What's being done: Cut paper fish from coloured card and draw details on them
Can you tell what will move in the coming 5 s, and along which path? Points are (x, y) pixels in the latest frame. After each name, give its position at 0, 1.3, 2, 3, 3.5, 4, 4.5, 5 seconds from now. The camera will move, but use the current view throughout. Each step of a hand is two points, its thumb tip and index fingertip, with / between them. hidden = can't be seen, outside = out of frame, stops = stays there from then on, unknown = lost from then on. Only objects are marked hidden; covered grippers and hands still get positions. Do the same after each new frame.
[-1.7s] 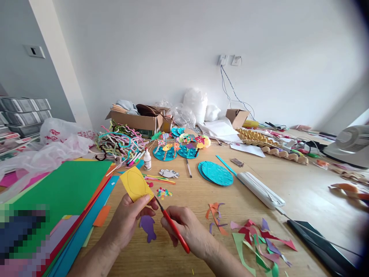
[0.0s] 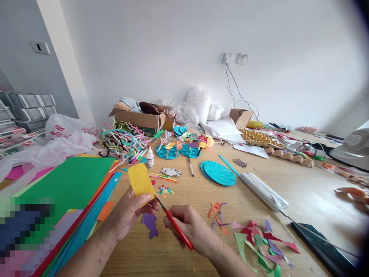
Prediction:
yellow card with fish outline: (142, 182) (145, 183) (146, 184) (148, 185) (149, 186) (147, 188) stops
right hand: (163, 218)/(175, 230) (163, 220)/(173, 231) (162, 220)/(175, 230) (162, 219)/(174, 230) (162, 220)/(175, 230) (161, 220)/(170, 231) (161, 213)/(159, 233) (163, 213)/(159, 233)

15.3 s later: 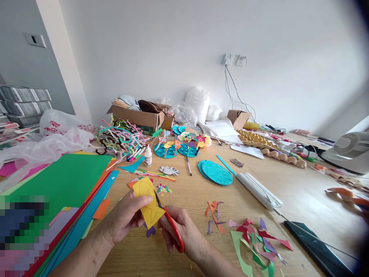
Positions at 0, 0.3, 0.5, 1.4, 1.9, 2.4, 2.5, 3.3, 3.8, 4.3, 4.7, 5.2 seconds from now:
yellow card with fish outline: (148, 202) (147, 203) (146, 204) (147, 207) (146, 207) (147, 209) (147, 209) (145, 212) (144, 212) (144, 216) stops

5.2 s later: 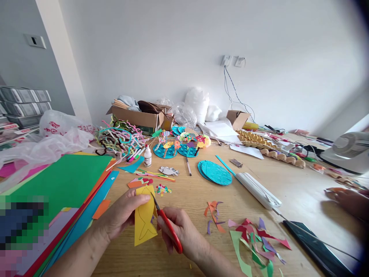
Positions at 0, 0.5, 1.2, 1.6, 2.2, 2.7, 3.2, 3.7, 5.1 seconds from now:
yellow card with fish outline: (145, 215) (142, 218) (143, 219) (140, 219) (139, 221) (139, 223) (139, 225) (132, 228) (133, 199)
left hand: (154, 196)/(154, 201) (153, 197)/(152, 202) (155, 197)/(155, 206) (153, 197)/(151, 206) (154, 202)/(155, 213) (154, 199)/(153, 208) (155, 202)/(153, 212) (152, 205)/(151, 218) (155, 191)/(151, 207)
right hand: (155, 217)/(159, 232) (154, 219)/(159, 233) (155, 217)/(159, 231) (156, 220)/(161, 232) (155, 218)/(161, 234) (156, 218)/(160, 232) (156, 218)/(161, 233) (156, 221)/(161, 236) (159, 208)/(157, 228)

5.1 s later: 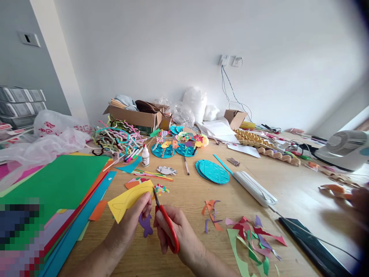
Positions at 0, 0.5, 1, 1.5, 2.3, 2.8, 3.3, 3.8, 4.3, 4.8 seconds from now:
right hand: (156, 208)/(155, 228) (157, 208)/(152, 226) (158, 206)/(156, 226) (157, 207)/(156, 227) (154, 210)/(158, 229) (155, 212)/(156, 231) (156, 210)/(155, 230) (152, 213)/(155, 232) stops

